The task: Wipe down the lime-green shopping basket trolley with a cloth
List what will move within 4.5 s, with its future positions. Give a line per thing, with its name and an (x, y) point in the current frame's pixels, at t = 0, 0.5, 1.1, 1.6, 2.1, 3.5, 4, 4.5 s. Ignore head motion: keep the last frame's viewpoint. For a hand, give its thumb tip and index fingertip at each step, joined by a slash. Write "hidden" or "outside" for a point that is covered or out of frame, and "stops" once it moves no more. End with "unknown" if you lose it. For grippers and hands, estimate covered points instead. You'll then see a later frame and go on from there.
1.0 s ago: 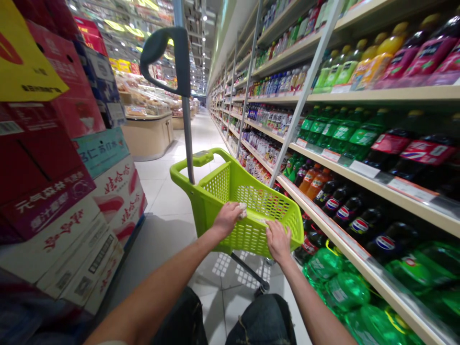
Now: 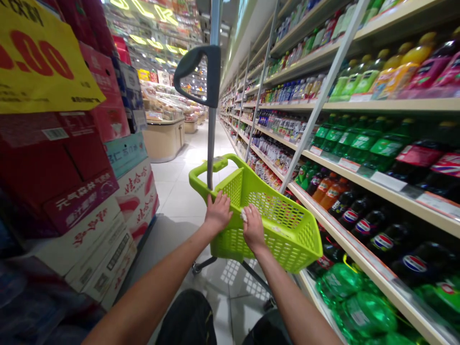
small white cloth: (245, 216) (271, 228) (289, 236) (304, 242) (303, 237) (221, 232) (239, 219) (262, 245)
right hand: (247, 220)/(242, 208) (273, 231)/(269, 221) (292, 244)/(285, 231) (309, 251)/(302, 237) (302, 245)/(297, 231) (219, 241)/(214, 241) (238, 233)/(229, 229) (265, 253)/(254, 247)

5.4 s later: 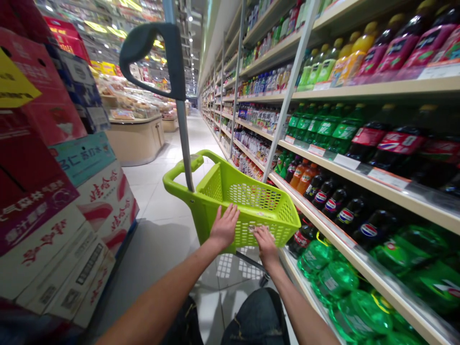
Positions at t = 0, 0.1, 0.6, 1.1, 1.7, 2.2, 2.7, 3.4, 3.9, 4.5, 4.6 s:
small white cloth: (256, 231) (257, 240) (274, 246) (287, 237) (269, 220) (267, 217) (274, 221) (250, 220) (250, 218) stops
left hand: (233, 225)/(239, 212) (233, 226)/(239, 212) (237, 228)/(243, 215) (237, 229)/(242, 216) (236, 229)/(241, 219) (237, 233)/(241, 222) (234, 235)/(237, 222) (234, 235)/(238, 224) (231, 228)/(236, 212) (214, 222)/(220, 207) (212, 224)/(219, 208)
right hand: (263, 242)/(251, 233) (265, 248)/(254, 240) (281, 252)/(272, 241) (296, 244)/(290, 229) (267, 223)/(266, 212) (271, 225)/(262, 213) (279, 229)/(271, 216) (256, 227)/(248, 213) (254, 226)/(246, 213) (254, 224)/(247, 210) (253, 223)/(247, 209)

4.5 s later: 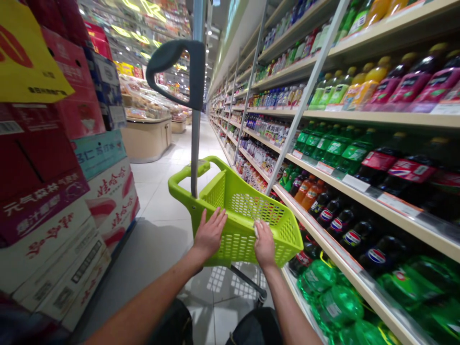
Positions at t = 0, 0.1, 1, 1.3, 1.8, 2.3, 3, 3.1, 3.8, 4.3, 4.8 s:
small white cloth: (257, 228) (256, 227) (230, 222) (198, 203) (210, 202) (236, 222) (250, 229) (263, 232) (268, 238) (253, 234) (235, 228)
left hand: (221, 231)/(229, 216) (220, 232)/(227, 216) (198, 213)/(203, 198) (175, 209)/(186, 193) (179, 200)/(188, 189) (198, 213)/(203, 194) (223, 234)/(231, 216) (225, 234)/(231, 217) (247, 245)/(251, 229) (241, 239)/(245, 226) (229, 233)/(233, 220)
right hand: (260, 236)/(253, 221) (260, 236)/(254, 220) (234, 229)/(230, 212) (200, 211)/(196, 195) (212, 212)/(207, 196) (240, 231)/(234, 215) (257, 238)/(248, 222) (267, 241)/(259, 225) (275, 247)/(267, 232) (261, 243)/(252, 228) (241, 234)/(234, 221)

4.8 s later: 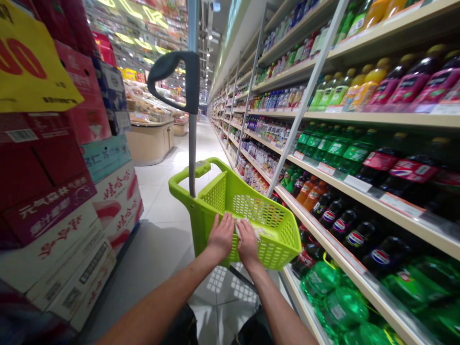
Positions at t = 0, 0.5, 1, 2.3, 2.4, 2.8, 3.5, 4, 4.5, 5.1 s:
lime-green shopping basket trolley: (234, 215) (236, 215) (243, 218) (243, 222) (244, 223) (246, 223) (247, 222) (245, 221) (242, 221) (229, 223)
small white cloth: (238, 229) (260, 227) (215, 205) (212, 163) (209, 168) (209, 174) (211, 232) (209, 236) (215, 216) (234, 222)
left hand: (232, 234)/(235, 221) (193, 205)/(194, 190) (205, 215)/(207, 198) (195, 210)/(202, 198) (196, 211)/(204, 199) (199, 211)/(206, 200) (197, 212)/(203, 203) (197, 211)/(201, 201) (194, 210)/(197, 201) (201, 229)/(201, 218)
right hand: (244, 236)/(236, 222) (264, 238)/(257, 222) (217, 212)/(215, 196) (216, 171)/(209, 157) (214, 174)/(206, 162) (214, 186)/(205, 177) (217, 242)/(206, 235) (216, 242)/(207, 234) (220, 219)/(213, 204) (236, 229)/(230, 218)

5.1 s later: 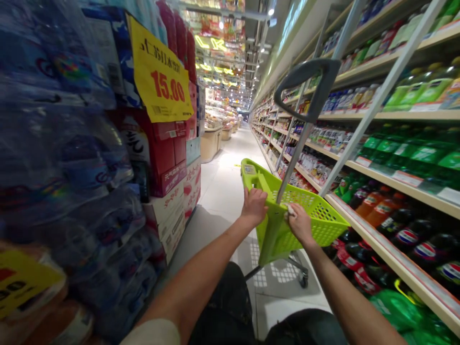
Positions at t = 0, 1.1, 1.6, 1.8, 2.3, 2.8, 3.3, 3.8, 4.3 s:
lime-green shopping basket trolley: (289, 209) (286, 225) (286, 224) (286, 222) (284, 222) (288, 221) (285, 222) (287, 217) (289, 217)
small white cloth: (291, 211) (315, 220) (314, 218) (295, 211) (287, 201) (312, 217) (319, 222) (322, 208) (300, 199)
left hand: (267, 207)/(267, 199) (288, 230)/(287, 207) (313, 225)/(321, 217) (286, 211)/(295, 207) (286, 203)/(289, 200) (312, 223)/(315, 219) (320, 226)/(321, 221) (319, 214)/(322, 209) (299, 203)/(300, 198)
right hand: (294, 216)/(287, 207) (314, 220)/(304, 219) (335, 197)/(315, 190) (333, 200)/(326, 191) (298, 212)/(311, 197) (320, 215)/(333, 198) (329, 215)/(338, 200) (333, 210)/(334, 200) (323, 210)/(320, 210)

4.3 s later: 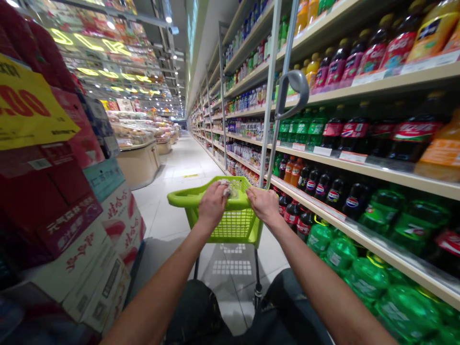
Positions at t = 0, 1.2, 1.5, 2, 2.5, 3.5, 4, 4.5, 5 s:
small white cloth: (227, 189) (204, 187) (202, 190) (209, 189) (237, 189) (249, 187) (256, 189) (233, 192) (273, 193)
left hand: (227, 193)/(227, 187) (203, 190)/(205, 187) (198, 200)/(202, 192) (208, 201)/(210, 191) (233, 200)/(239, 193) (242, 197)/(249, 190) (248, 198)/(255, 192) (234, 210)/(230, 188) (231, 207)/(228, 190)
right hand: (247, 190)/(248, 191) (252, 191)/(250, 193) (257, 191)/(254, 194) (253, 191)/(251, 197) (255, 191)/(253, 196) (253, 190)/(254, 181) (259, 189)/(261, 176) (227, 200)/(232, 183) (273, 196)/(269, 188)

